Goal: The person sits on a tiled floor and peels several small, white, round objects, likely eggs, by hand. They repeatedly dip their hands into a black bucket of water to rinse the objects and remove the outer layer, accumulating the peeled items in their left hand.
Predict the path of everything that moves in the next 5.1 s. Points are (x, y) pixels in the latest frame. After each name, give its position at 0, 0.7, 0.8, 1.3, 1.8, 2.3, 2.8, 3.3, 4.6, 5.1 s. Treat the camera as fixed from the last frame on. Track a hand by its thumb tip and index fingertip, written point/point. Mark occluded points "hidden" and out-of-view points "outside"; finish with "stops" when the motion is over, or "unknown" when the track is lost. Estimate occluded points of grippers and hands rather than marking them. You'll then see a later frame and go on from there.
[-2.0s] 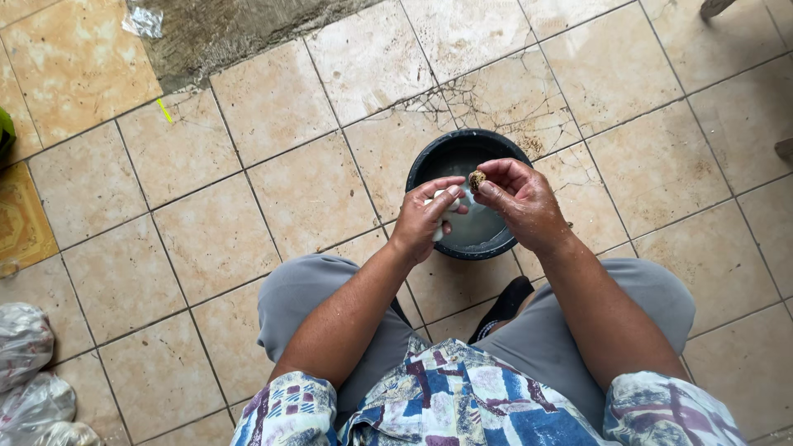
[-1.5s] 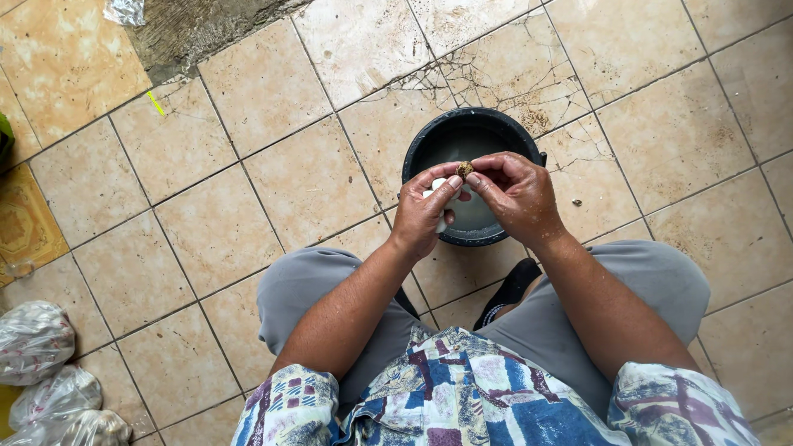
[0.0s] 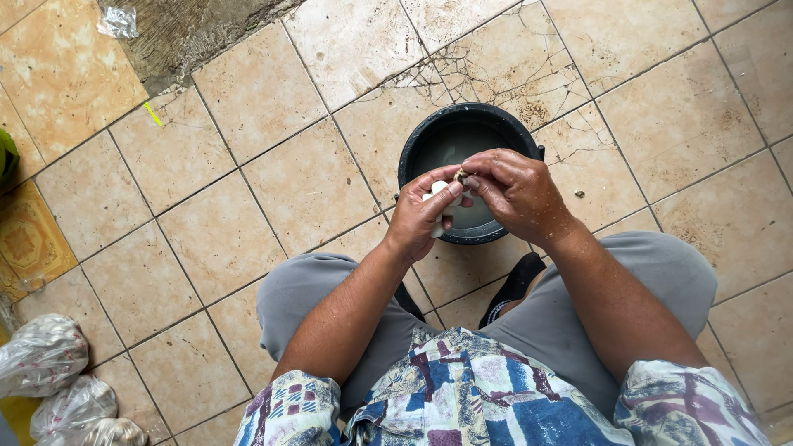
left hand: (454, 184)/(463, 169) (465, 190)/(460, 173) (465, 190)/(459, 173) (464, 193)/(461, 176) (454, 187)/(456, 167) (462, 189)/(458, 173) (464, 190)/(460, 174) (462, 190)/(458, 173) (465, 197)/(466, 173) (460, 191)/(457, 170)
right hand: (472, 177)/(468, 166) (474, 179)/(472, 169) (472, 181)/(470, 169) (476, 176)/(475, 172) (472, 179)/(469, 172) (473, 178)/(472, 169) (476, 177)/(475, 170) (475, 177)/(472, 167) (491, 167)/(486, 160) (468, 181)/(468, 175)

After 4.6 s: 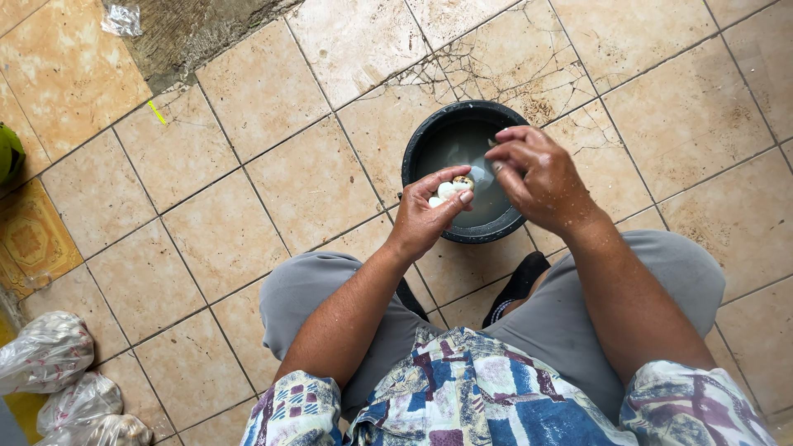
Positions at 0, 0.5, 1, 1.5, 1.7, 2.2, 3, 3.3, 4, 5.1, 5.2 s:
small quail egg: (462, 185) (456, 178) (460, 187) (464, 183) (458, 176) (463, 184) (464, 172) (466, 168) (467, 175) stops
right hand: (496, 165)/(491, 158) (473, 179)/(473, 173) (468, 183)/(467, 176) (487, 164)/(480, 161) (481, 169)/(477, 162) stops

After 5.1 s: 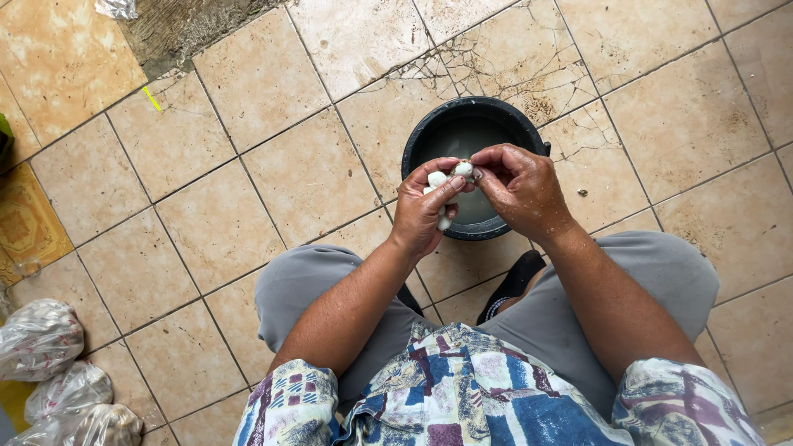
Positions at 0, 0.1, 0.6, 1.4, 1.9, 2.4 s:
bunch of peeled white eggs: (437, 196) (438, 196) (446, 203) (448, 205) (444, 199) (448, 211)

